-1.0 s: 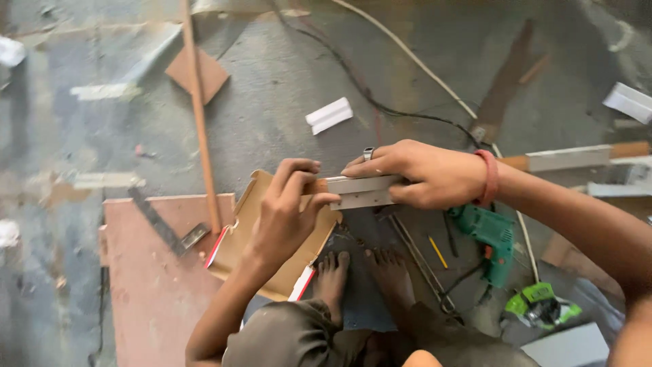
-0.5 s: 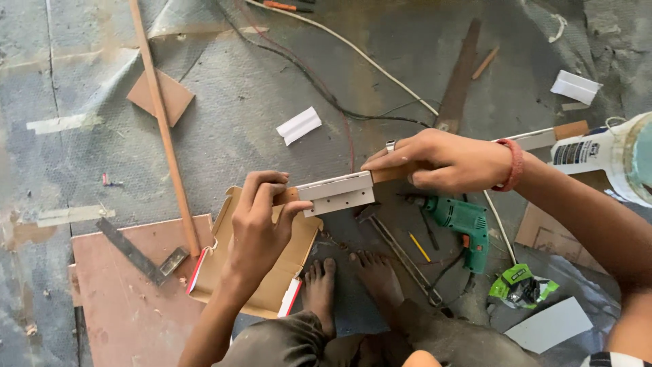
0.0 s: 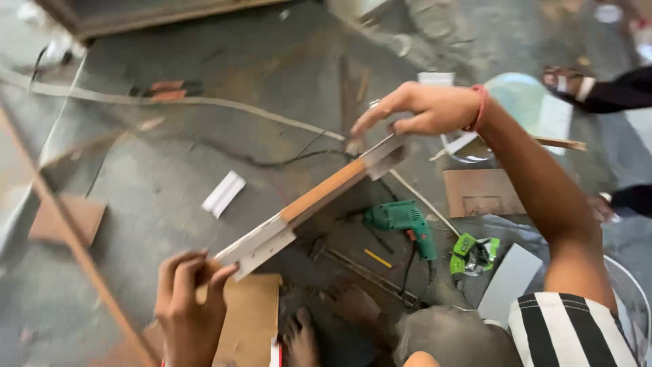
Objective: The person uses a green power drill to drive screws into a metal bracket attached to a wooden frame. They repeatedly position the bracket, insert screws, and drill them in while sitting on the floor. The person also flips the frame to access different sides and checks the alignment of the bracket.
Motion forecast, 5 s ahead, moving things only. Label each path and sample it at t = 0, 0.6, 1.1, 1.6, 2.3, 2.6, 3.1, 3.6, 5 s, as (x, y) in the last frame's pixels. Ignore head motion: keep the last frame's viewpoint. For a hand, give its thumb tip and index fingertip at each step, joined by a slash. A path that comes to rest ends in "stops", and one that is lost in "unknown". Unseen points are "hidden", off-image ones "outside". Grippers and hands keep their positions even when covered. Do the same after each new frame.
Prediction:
wooden panel with two metal hinges: (322, 198) (327, 190) (326, 193) (331, 192) (330, 194) (307, 200) (316, 188) (310, 191) (304, 193)
left hand: (234, 263)/(209, 262) (227, 255)/(206, 251) (226, 260)/(205, 258) (227, 258)/(207, 258) (229, 260)/(208, 260) (222, 260)/(204, 247) (245, 250)/(211, 235) (209, 234)/(199, 232) (158, 263)/(179, 233)
right hand: (399, 136)/(356, 134) (397, 154)/(358, 151) (427, 131)/(394, 133) (419, 147)/(391, 137) (404, 161)/(373, 154) (343, 211)/(312, 185) (359, 180)/(351, 149) (359, 152)/(358, 139) (374, 147)/(371, 137)

